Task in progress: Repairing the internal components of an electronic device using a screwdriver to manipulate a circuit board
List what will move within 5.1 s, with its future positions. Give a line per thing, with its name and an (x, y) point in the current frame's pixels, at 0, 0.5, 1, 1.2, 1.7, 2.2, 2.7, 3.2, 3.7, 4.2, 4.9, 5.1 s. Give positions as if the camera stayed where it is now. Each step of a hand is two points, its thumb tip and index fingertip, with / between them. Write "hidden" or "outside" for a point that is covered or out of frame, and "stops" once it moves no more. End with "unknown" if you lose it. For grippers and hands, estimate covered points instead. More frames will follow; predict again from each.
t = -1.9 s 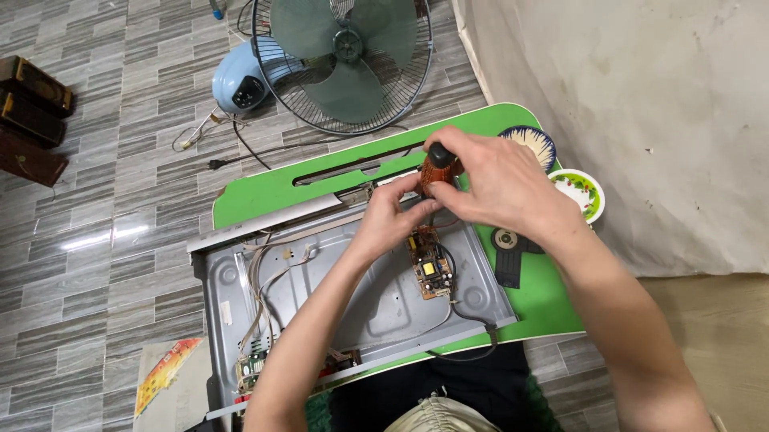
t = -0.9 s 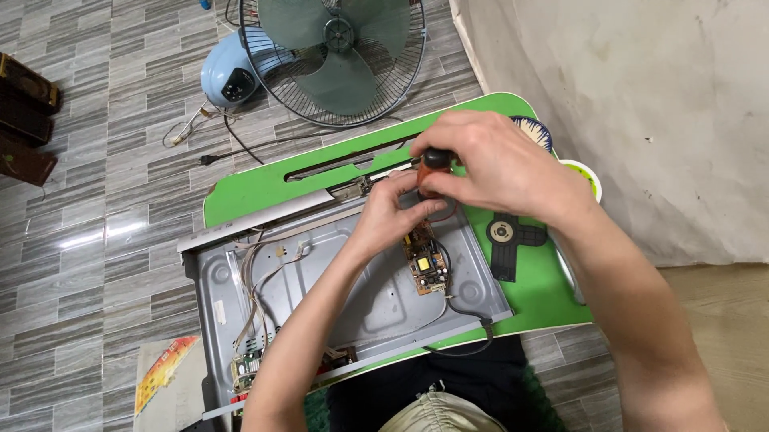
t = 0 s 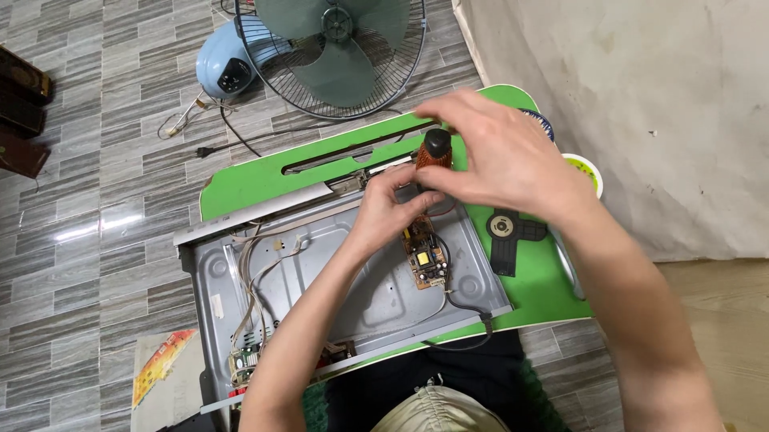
orange and black screwdriver: (434, 158) (432, 160) (434, 161) (439, 154) (438, 165) (453, 159) (450, 161) (453, 159) (455, 159) (457, 158) (446, 162) (443, 167)
left hand: (445, 196)/(440, 180) (442, 197)/(440, 178) (442, 195)/(438, 170) (441, 194)/(439, 173) (412, 202)/(418, 200) (417, 212)/(426, 211) (423, 210)/(431, 210) (419, 208)/(427, 209) (417, 211)/(427, 211) (416, 211)/(427, 211) (421, 212)/(428, 212) (425, 210)/(428, 212)
right hand: (427, 172)/(417, 126) (424, 176)/(421, 134) (433, 179)/(420, 127) (429, 170)/(428, 122) (446, 181)/(414, 130) (443, 171)/(434, 125) (442, 173)/(430, 127) (444, 173)/(433, 125) (448, 172)/(436, 125) (451, 172)/(439, 123) (438, 178)/(434, 136) (444, 183)/(431, 133)

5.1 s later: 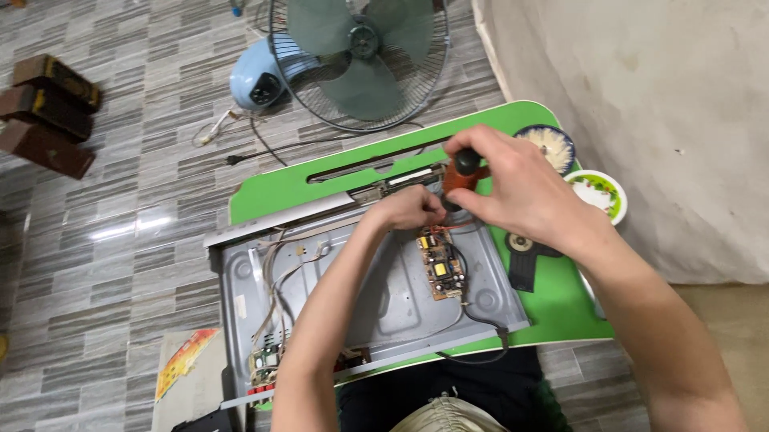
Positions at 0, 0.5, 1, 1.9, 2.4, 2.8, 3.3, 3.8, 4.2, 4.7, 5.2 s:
orange and black screwdriver: (460, 179) (458, 172) (448, 175) (448, 176) (473, 169) (569, 204) (575, 245) (568, 225) (487, 176) (478, 171) (476, 167)
left hand: (442, 221)/(446, 223) (428, 216)/(431, 223) (434, 214)/(441, 227) (446, 224)/(445, 212) (440, 221)/(448, 226) (439, 224)/(444, 227) (442, 217)/(440, 214) (436, 216)/(437, 223) (414, 269)/(410, 255) (422, 339)/(415, 306) (425, 338)/(420, 310)
right hand: (461, 195)/(450, 146) (452, 188)/(458, 142) (447, 192)/(439, 146) (449, 189)/(434, 153) (475, 190)/(466, 146) (568, 226)/(590, 177) (570, 260)/(606, 220) (560, 242)/(607, 196) (482, 188)/(501, 146) (470, 179)/(484, 142) (470, 176)/(483, 138)

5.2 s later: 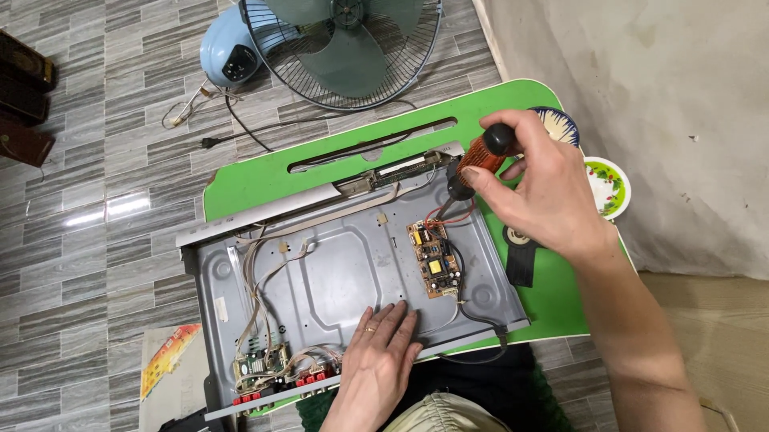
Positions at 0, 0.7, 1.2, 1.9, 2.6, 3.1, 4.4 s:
orange and black screwdriver: (478, 162) (471, 162) (436, 178) (432, 178) (447, 169) (446, 166) hidden
left hand: (420, 343)/(414, 313) (419, 343)/(413, 314) (416, 351)/(408, 318) (410, 213)/(420, 215) (430, 211)/(437, 220) (432, 211)/(442, 217) (454, 223)/(452, 208)
right hand: (471, 172)/(486, 129) (462, 176)/(477, 133) (423, 198)/(431, 149) (438, 193)/(438, 142) (443, 178)/(436, 132) (441, 172)/(439, 125) (541, 249)/(545, 205)

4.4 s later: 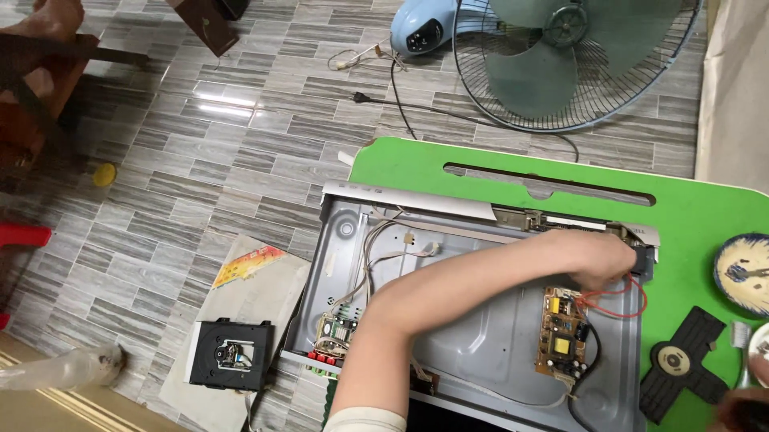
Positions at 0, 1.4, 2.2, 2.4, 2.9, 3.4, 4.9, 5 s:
orange and black screwdriver: hidden hidden (482, 280) (449, 316) (469, 323) (473, 323) (482, 329) (482, 328)
left hand: (589, 301)/(594, 284) (604, 289)/(596, 282) (487, 318)/(507, 317) (456, 345)/(478, 344) (476, 346)/(497, 347) (481, 351)/(500, 349) (488, 359)/(504, 368) (488, 359)/(504, 367)
right hand: (703, 394)/(733, 350) (623, 351)/(625, 339) (628, 345)/(628, 341) (615, 316)/(616, 304) (597, 305)/(595, 294) stops

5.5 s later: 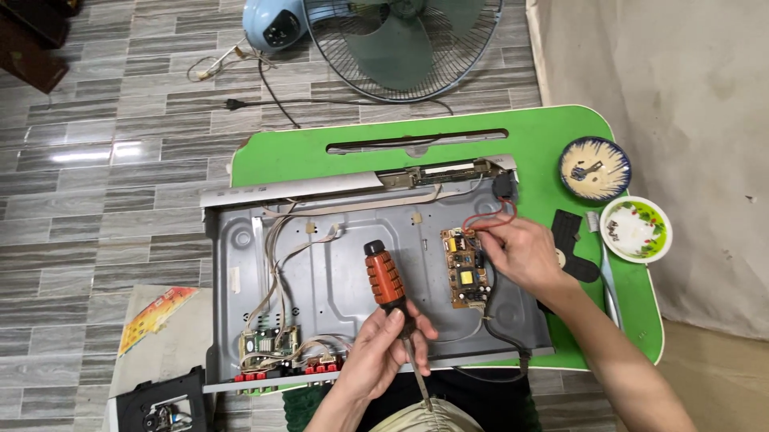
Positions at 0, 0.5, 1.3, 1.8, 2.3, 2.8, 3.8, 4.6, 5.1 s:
orange and black screwdriver: (388, 288) (384, 289) (383, 290) (509, 256) (500, 267) (486, 290) (481, 335) (460, 313) (473, 334)
left hand: (401, 312)/(420, 317) (396, 313)/(414, 315) (398, 316)/(414, 314) (464, 337)/(457, 288) (465, 368)/(452, 319) (463, 366)/(450, 321) (465, 369)/(451, 326) (455, 315)/(453, 311) (456, 320)/(458, 312)
right hand: (482, 233)/(473, 227) (514, 243)/(513, 241) (428, 243)/(433, 226) (484, 270)/(503, 220) (474, 270)/(507, 237) (459, 296)/(488, 258) (467, 343)/(471, 327) (468, 321)/(473, 280) (462, 349)/(498, 302)

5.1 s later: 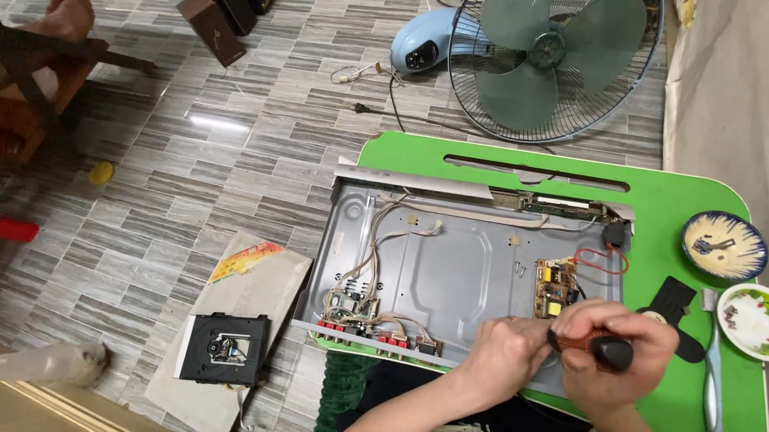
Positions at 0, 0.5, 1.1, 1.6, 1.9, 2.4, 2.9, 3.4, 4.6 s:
orange and black screwdriver: (583, 344) (584, 317) (578, 316) (574, 319) (592, 326) (604, 303) (593, 309) (625, 327) (766, 406)
left hand: (545, 341)/(549, 334) (542, 330)/(532, 327) (528, 332)/(535, 327) (526, 331)/(531, 328) (525, 332)/(532, 330) (524, 332)/(525, 327) (531, 335)/(529, 330) (539, 339)/(538, 331) (523, 337)/(535, 327)
right hand: (569, 354)/(617, 322) (615, 321)/(613, 288) (615, 317)/(623, 293) (573, 331)/(589, 293) (639, 351)/(622, 304) (638, 314)/(603, 279) (604, 330)/(581, 287) (671, 343)/(620, 312) outside

